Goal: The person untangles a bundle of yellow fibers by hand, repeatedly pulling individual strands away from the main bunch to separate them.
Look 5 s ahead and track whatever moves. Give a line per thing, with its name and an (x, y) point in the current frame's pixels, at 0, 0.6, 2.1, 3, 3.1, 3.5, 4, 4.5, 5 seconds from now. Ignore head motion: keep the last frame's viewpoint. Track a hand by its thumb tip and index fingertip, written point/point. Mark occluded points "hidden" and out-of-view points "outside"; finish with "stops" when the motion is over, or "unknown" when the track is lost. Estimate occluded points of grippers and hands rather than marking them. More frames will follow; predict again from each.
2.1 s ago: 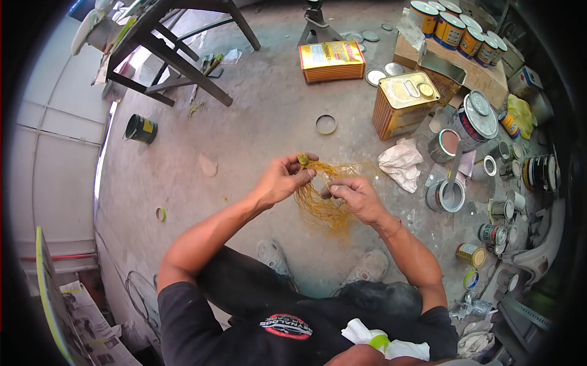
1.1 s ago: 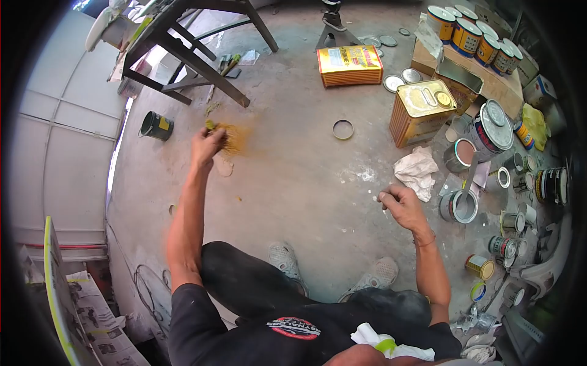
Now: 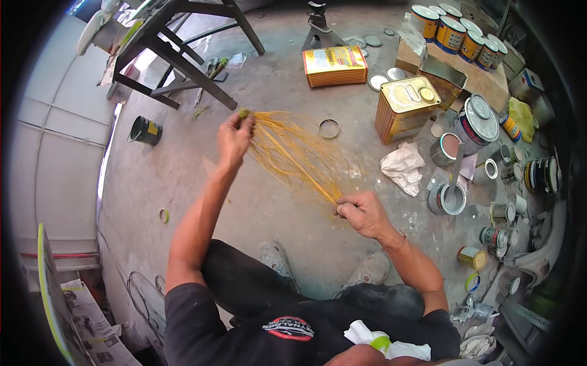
bundle of yellow fibers with a green taped end: (289, 151) (245, 153) (304, 168) (220, 157) (244, 155) (302, 190) (309, 196) (292, 185) (192, 150)
left hand: (252, 115)/(253, 114) (242, 131)/(242, 129) (284, 139)/(285, 138) (214, 136)/(215, 136) (240, 129)/(240, 129) (301, 171)/(309, 156) (304, 181)/(302, 171) (292, 154)/(284, 157) (165, 123)/(168, 130)
right hand: (341, 208)/(335, 210) (353, 195)/(358, 196) (336, 203)/(333, 209) (401, 201)/(396, 206) (364, 195)/(363, 193) (319, 181)/(311, 164) (322, 174)/(317, 169) (312, 184)/(316, 184) (378, 196)/(379, 196)

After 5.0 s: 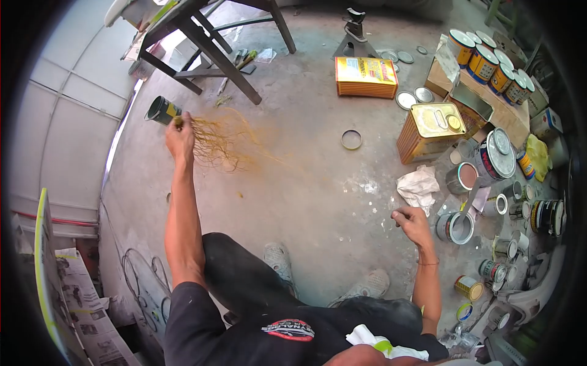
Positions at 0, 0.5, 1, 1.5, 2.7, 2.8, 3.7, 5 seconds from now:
bundle of yellow fibers with a green taped end: (213, 142) (315, 203) (309, 213) (312, 215) (274, 147) (239, 134) (322, 202) (271, 157)
left hand: (189, 110)/(191, 117) (324, 180)/(318, 183) (334, 203)/(335, 193) (330, 195)/(328, 183) (251, 112)/(240, 120) (205, 99)/(199, 109) (338, 182)/(326, 178) (246, 105)/(245, 109)
right hand: (393, 216)/(392, 216) (342, 198)/(338, 194) (341, 205)/(344, 199) (343, 198)/(335, 207) (351, 216)/(346, 213) (352, 223)/(349, 219) (343, 199)/(329, 205) (355, 204)/(351, 201)

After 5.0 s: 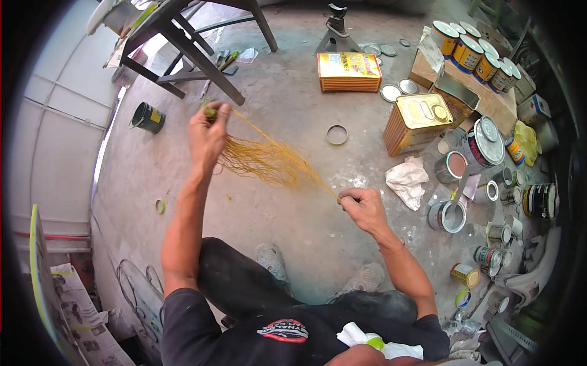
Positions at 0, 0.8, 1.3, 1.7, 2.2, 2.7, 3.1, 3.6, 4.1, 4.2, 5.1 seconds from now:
bundle of yellow fibers with a green taped end: (257, 157) (287, 208) (318, 218) (314, 210) (269, 209) (276, 211) (282, 188) (268, 180) (254, 167) (262, 166) (318, 176)
left hand: (228, 106)/(228, 110) (322, 174)/(314, 174) (336, 181)/(317, 186) (327, 163)/(321, 177) (305, 188)/(289, 193) (301, 201)/(280, 205) (271, 135)/(284, 151) (252, 130)/(272, 126) (257, 140)/(260, 148) (240, 126)/(247, 131) (318, 165)/(321, 153)
right hand: (344, 200)/(341, 197) (331, 190)/(329, 181) (326, 206)/(325, 196) (349, 190)/(341, 186) (375, 190)/(366, 190) (380, 182)/(374, 189) (382, 202)/(375, 208) (389, 195)/(382, 201) (403, 190)/(397, 196) (388, 196)/(385, 202) (334, 176)/(336, 166)

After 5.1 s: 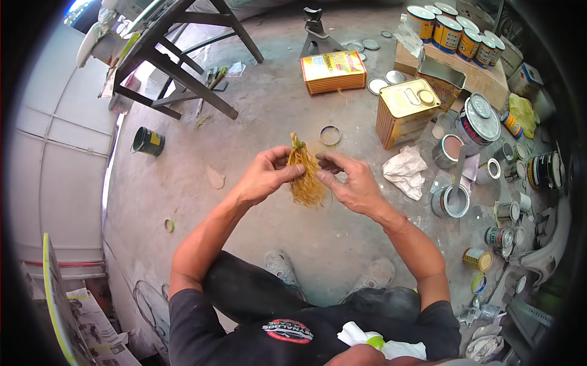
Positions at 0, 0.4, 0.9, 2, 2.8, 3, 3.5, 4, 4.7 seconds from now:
bundle of yellow fibers with a green taped end: (305, 176) (316, 205) (314, 205) (224, 147) (312, 209) (313, 215) (312, 200) (229, 155) (302, 198)
left hand: (302, 166)/(305, 154) (313, 180)/(316, 177) (316, 185)/(315, 181) (213, 108)/(213, 112) (310, 179)/(308, 182) (316, 187)/(314, 190) (311, 172)/(309, 171) (179, 128)/(178, 128) (300, 166)/(301, 169)
right hand: (319, 174)/(321, 164) (324, 193)/(327, 192) (330, 201)/(328, 203) (374, 180)/(367, 183) (327, 196)/(322, 194) (323, 199)/(322, 199) (326, 194)/(324, 198) (353, 209)/(350, 212) (318, 207)/(315, 199)

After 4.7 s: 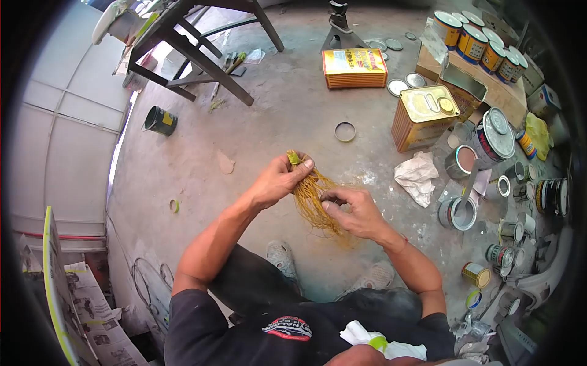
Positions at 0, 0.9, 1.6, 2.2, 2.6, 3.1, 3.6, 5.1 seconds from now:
bundle of yellow fibers with a green taped end: (312, 194) (308, 183) (247, 151) (320, 203) (326, 204) (328, 202) (323, 183) (278, 153)
left hand: (313, 161)/(314, 165) (304, 155)/(302, 155) (254, 137)/(255, 136) (327, 186)/(330, 178) (329, 187)/(329, 180) (331, 186)/(331, 178) (320, 157)/(319, 151) (285, 141)/(285, 139)
right hand: (327, 205)/(325, 196) (338, 205)/(331, 209) (390, 193)/(383, 188) (336, 194)/(333, 189) (338, 197)/(337, 192) (341, 189)/(339, 188) (343, 195)/(335, 199) (371, 192)/(370, 191)

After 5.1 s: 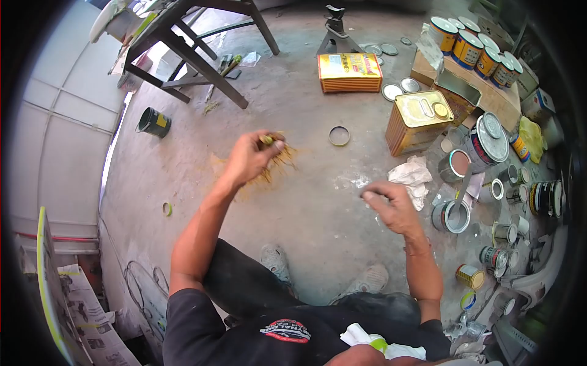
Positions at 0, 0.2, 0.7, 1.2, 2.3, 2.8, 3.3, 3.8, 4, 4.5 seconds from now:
bundle of yellow fibers with a green taped end: (273, 157) (312, 190) (324, 199) (239, 146) (323, 207) (325, 202) (266, 143) (201, 148) (240, 155) (328, 213)
left hand: (281, 145)/(281, 143) (319, 174)/(316, 171) (327, 180)/(323, 172) (209, 117)/(209, 115) (334, 192)/(329, 183) (331, 190)/(331, 181) (241, 111)/(240, 108) (173, 127)/(169, 129) (247, 131)/(246, 127) (331, 195)/(330, 188)
right hand: (366, 196)/(365, 195) (332, 200)/(331, 192) (342, 202)/(339, 197) (366, 224)/(359, 225) (334, 204)/(327, 211) (333, 200)/(332, 199) (332, 212)/(331, 215) (380, 205)/(380, 207) (399, 185)/(397, 184) (339, 206)/(337, 201)

